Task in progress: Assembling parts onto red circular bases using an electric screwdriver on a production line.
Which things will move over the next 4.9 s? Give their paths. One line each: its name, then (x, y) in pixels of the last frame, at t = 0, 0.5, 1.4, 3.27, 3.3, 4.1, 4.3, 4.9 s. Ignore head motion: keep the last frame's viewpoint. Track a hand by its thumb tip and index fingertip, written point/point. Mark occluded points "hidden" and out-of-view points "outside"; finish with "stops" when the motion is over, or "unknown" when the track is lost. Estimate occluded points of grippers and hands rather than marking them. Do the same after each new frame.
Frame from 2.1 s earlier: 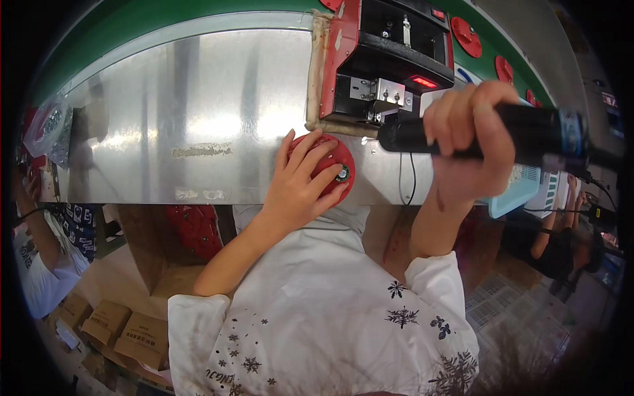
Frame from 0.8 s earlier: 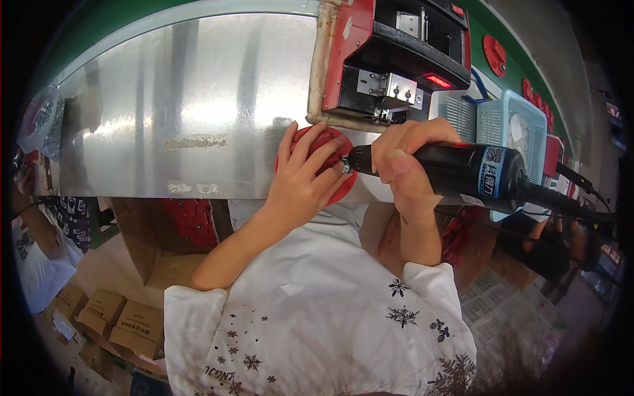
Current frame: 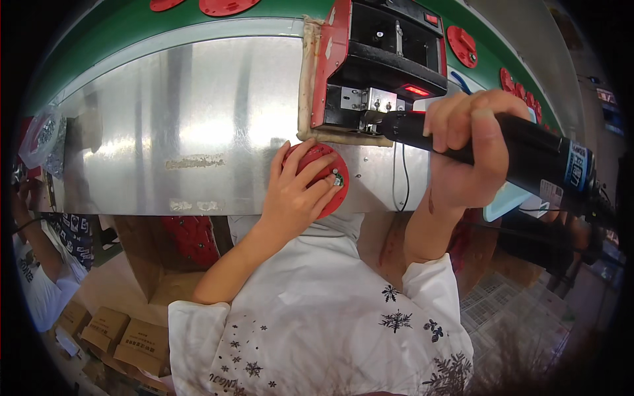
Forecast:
black electric screwdriver: (490, 147) (483, 109) (421, 222) (469, 228) (475, 226) (498, 190) (501, 191) (499, 153)
red circular base: hidden hidden hidden outside outside (307, 183) stops
left hand: (333, 188)/(330, 180) (334, 188)/(330, 181) (324, 198)/(327, 181) outside outside (313, 197)/(317, 171) (332, 196)/(331, 181) (334, 192)/(331, 181)
right hand: (482, 116)/(479, 105) (483, 91)/(470, 88) (382, 213)/(396, 206) (469, 232)/(464, 206) (478, 229)/(470, 202) (508, 187)/(504, 148) (510, 199)/(506, 156) (468, 141)/(467, 122)

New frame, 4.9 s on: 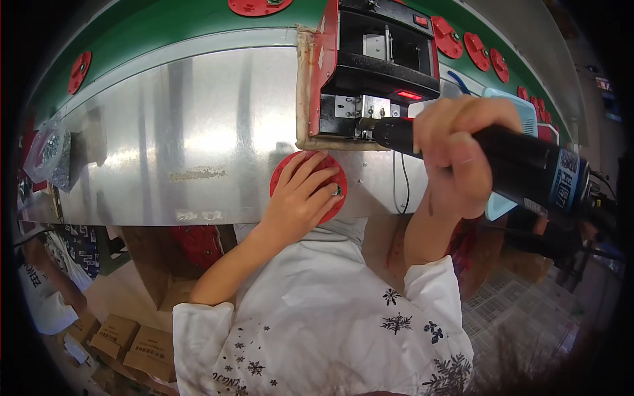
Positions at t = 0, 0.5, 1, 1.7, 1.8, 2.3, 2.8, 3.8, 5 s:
black electric screwdriver: (485, 154) (464, 94) (424, 175) (415, 192) (425, 204) (492, 178) (477, 191) (478, 162) (419, 205)
left hand: (332, 198)/(328, 188) (333, 196)/(326, 188) (332, 196)/(325, 189) (333, 195)/(324, 189) (331, 195)/(323, 189) (331, 196)/(324, 192) (331, 196)/(324, 193) (331, 195)/(324, 192) (313, 206)/(324, 190)
right hand: (453, 144)/(451, 124) (448, 67)/(438, 65) (417, 165)/(415, 154) (364, 188)/(381, 175) (406, 214)/(413, 179) (519, 182)/(514, 136) (502, 208)/(497, 164) (449, 129)/(451, 108) (413, 205)/(412, 190)

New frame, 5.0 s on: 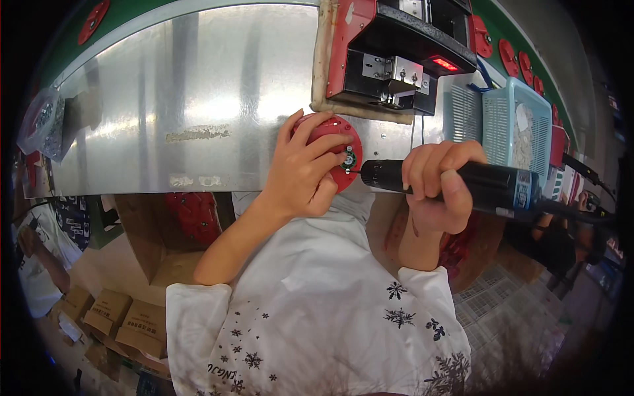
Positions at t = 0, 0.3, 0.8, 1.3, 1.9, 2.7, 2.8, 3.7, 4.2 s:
black electric screwdriver: (454, 182) (443, 201) (432, 203) (427, 205) (423, 206) (489, 262) (457, 224) (468, 214) (539, 144)
red circular base: (324, 153) (323, 153) (320, 153) (319, 152) (319, 153) (220, 202) (177, 228) hidden hidden
red circular base: (505, 21) (505, 21) (505, 21) (505, 21) (505, 21) (505, 21) (505, 21) outside (272, 125)
left hand: (324, 177)/(338, 160) (324, 177)/(336, 160) (325, 177)/(335, 160) (325, 179)/(338, 160) (332, 179)/(335, 164) (252, 218)/(228, 199) (211, 224)/(183, 216) outside (247, 133)/(252, 102)
right hand: (447, 181)/(446, 164) (396, 197)/(414, 181) (394, 192)/(410, 178) (396, 205)/(416, 196) (389, 208)/(412, 204) (494, 312)/(501, 263) (463, 249)/(461, 203) (463, 202)/(465, 192) (534, 129)/(539, 114)

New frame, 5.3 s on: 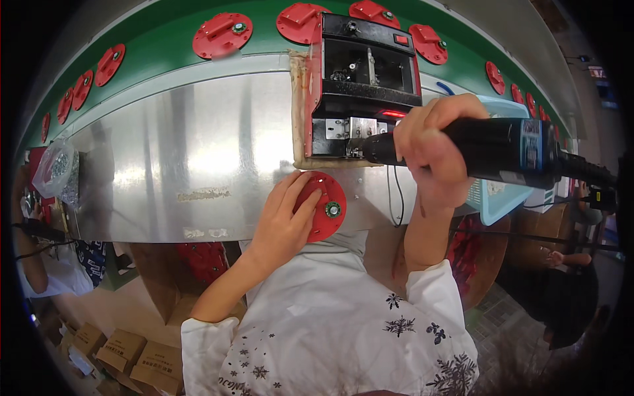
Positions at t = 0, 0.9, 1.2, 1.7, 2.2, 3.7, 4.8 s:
black electric screwdriver: (464, 149) (415, 193) (411, 199) (410, 192) (401, 201) (440, 164) (402, 237)
left hand: (310, 212)/(317, 192) (331, 215)/(329, 206) (331, 215)/(329, 206) (333, 215)/(330, 206) (334, 214)/(328, 206) (326, 217)/(329, 208) (320, 218)/(326, 208)
right hand: (425, 133)/(432, 113) (402, 183)/(402, 174) (377, 190)/(387, 179) (371, 184)/(382, 174) (359, 192)/(377, 187) (439, 150)/(432, 147) (379, 227)/(390, 219)

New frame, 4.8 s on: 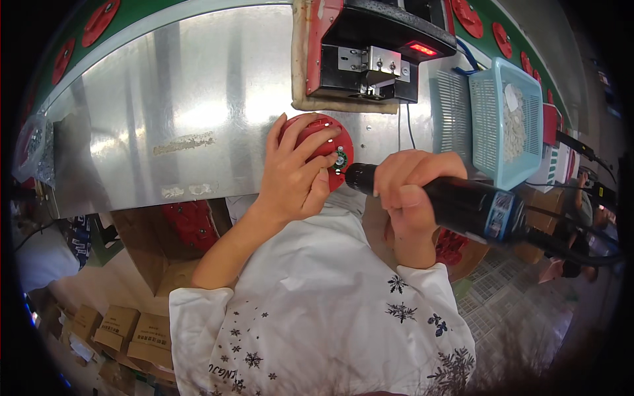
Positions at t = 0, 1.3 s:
black electric screwdriver: (438, 198) (454, 162)
red circular base: (315, 153) (208, 211)
left hand: (323, 173)/(330, 162) (236, 214)/(227, 201)
right hand: (411, 182)/(422, 174) (418, 167)/(428, 148)

